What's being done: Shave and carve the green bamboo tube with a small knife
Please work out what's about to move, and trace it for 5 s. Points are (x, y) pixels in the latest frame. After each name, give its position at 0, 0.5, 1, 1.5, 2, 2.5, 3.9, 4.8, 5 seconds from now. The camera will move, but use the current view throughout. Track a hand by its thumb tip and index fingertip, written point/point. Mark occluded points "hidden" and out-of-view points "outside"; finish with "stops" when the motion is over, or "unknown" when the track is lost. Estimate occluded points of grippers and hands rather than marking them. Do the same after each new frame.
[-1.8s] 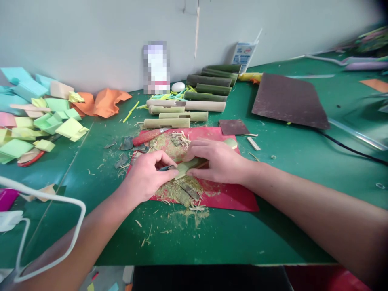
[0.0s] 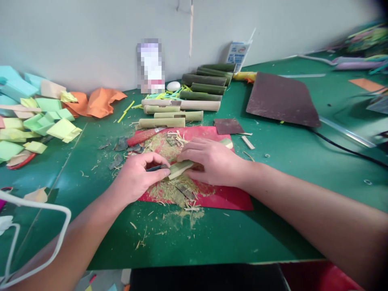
small dark blade: (158, 168) (158, 169) (158, 170) (163, 167) (154, 152) (153, 164) (160, 168) stops
left hand: (170, 170)/(169, 168) (171, 173)/(169, 169) (172, 172)/(168, 170) (174, 172)/(170, 169) (169, 153)/(165, 151) (167, 161)/(167, 154) (171, 170)/(169, 160) stops

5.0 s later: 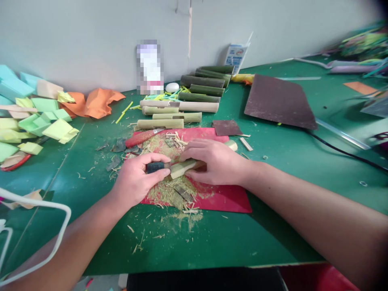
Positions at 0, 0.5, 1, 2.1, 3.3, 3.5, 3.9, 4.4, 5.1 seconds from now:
small dark blade: (156, 167) (157, 168) (157, 168) (154, 167) (156, 171) (158, 172) (157, 174) (163, 173) (165, 169)
left hand: (169, 170)/(169, 162) (170, 168)/(172, 162) (171, 168)/(170, 163) (168, 167)/(168, 159) (166, 172)/(167, 165) (167, 175)/(171, 168) (169, 174)/(173, 171) (165, 180)/(173, 175) (169, 176)/(175, 174)

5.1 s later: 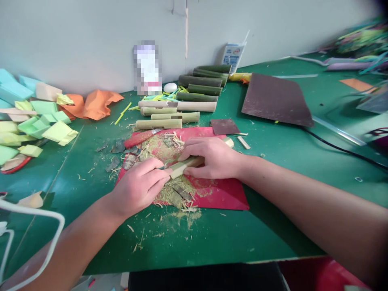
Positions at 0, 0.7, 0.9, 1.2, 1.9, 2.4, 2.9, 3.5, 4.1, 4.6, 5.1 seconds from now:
pale green bamboo tube: (189, 162) (188, 162) (189, 163) (188, 164) (188, 161) (189, 164) (188, 164) (183, 156) (186, 161) stops
small dark blade: (164, 168) (165, 165) (165, 168) (165, 169) (164, 166) (147, 162) (145, 161) (149, 160) (152, 165) (154, 167) (154, 169)
left hand: (168, 174)/(174, 173) (168, 173)/(174, 172) (168, 173)/(175, 172) (169, 174)/(174, 174) (164, 175)/(170, 175) (158, 160)/(163, 154) (157, 160)/(159, 155) (160, 159)/(163, 154) (163, 165)/(165, 159) (166, 167)/(167, 162) (166, 168)/(169, 165)
right hand: (188, 169)/(183, 163) (188, 168)/(183, 163) (188, 168)/(183, 163) (188, 169)/(182, 164) (188, 169)/(182, 164) (191, 171)/(181, 162) (191, 168)/(183, 162) (187, 161)/(175, 153) (191, 166)/(179, 159) stops

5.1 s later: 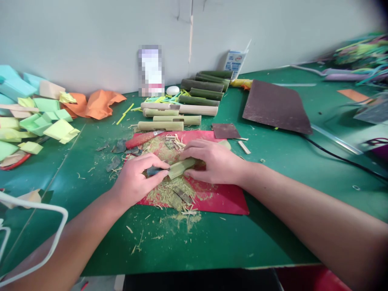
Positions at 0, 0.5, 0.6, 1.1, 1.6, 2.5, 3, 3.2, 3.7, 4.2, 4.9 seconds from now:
pale green bamboo tube: (188, 164) (188, 164) (188, 164) (188, 164) (187, 162) (186, 163) (185, 161) (186, 160) (187, 160) (186, 160) (189, 153)
small dark blade: (155, 171) (154, 172) (154, 172) (155, 175) (155, 172) (156, 167) (152, 163) (151, 165) (153, 166) (154, 163) (151, 171)
left hand: (166, 171)/(170, 168) (166, 172)/(170, 168) (167, 172)/(169, 169) (165, 174)/(171, 171) (166, 172)/(171, 171) (167, 168)/(171, 170) (163, 164)/(164, 156) (163, 164)/(160, 163) (166, 166)/(160, 165) (168, 164)/(159, 166) (166, 170)/(157, 172)
right hand: (188, 171)/(181, 162) (189, 170)/(182, 161) (189, 170)/(182, 161) (187, 171)/(183, 164) (186, 169)/(184, 163) (185, 169)/(182, 162) (183, 168)/(182, 160) (183, 166)/(182, 160) (183, 166)/(182, 159) (183, 165)/(182, 159) (188, 160)/(183, 149)

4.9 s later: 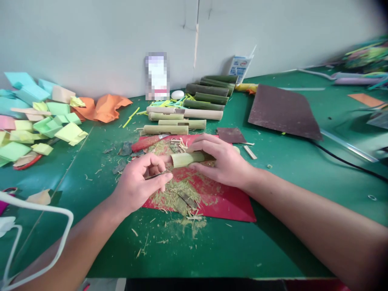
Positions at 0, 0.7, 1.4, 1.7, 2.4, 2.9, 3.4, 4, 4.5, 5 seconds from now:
pale green bamboo tube: (194, 158) (194, 159) (190, 164) (191, 165) (191, 166) stops
small dark blade: (157, 175) (159, 176) (152, 167) (153, 164) (152, 164) (155, 167) (159, 173) (161, 174) (157, 178) (162, 171)
left hand: (171, 174)/(163, 176) (172, 175)/(165, 176) (166, 165)/(164, 155) (165, 162)/(158, 154) (165, 162)/(161, 160) (168, 166)/(167, 161) (171, 174)/(174, 170) (175, 176)/(175, 172) (173, 174)/(172, 179) (173, 174)/(170, 179)
right hand: (193, 165)/(189, 153) (193, 167)/(188, 155) (188, 170)/(183, 161) (190, 170)/(184, 164) (190, 172)/(184, 164) (190, 174)/(185, 166) stops

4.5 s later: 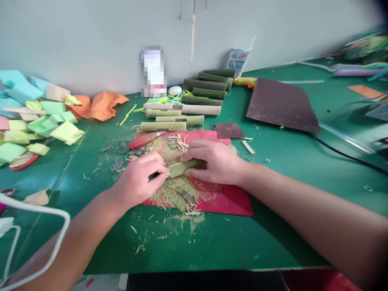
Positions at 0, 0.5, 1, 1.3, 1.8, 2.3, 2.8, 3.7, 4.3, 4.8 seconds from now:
small dark blade: (155, 175) (160, 167) (154, 181) (167, 170) (155, 170) (151, 173) (156, 162) (151, 163) (151, 156) (163, 165)
left hand: (171, 170)/(170, 175) (171, 170)/(168, 175) (168, 174)/(172, 177) (171, 175)/(173, 179) (164, 170)/(168, 168) (161, 168)/(164, 168) (166, 166)/(161, 154) (162, 161)/(163, 156) (164, 155)/(163, 149) (175, 160)/(175, 163)
right hand: (188, 171)/(185, 163) (188, 172)/(184, 163) (187, 171)/(183, 164) (186, 171)/(183, 164) (187, 169)/(181, 161) (189, 167)/(182, 157) (189, 167)/(182, 158) (201, 167)/(200, 160) (188, 172)/(196, 169) (193, 177)/(199, 177)

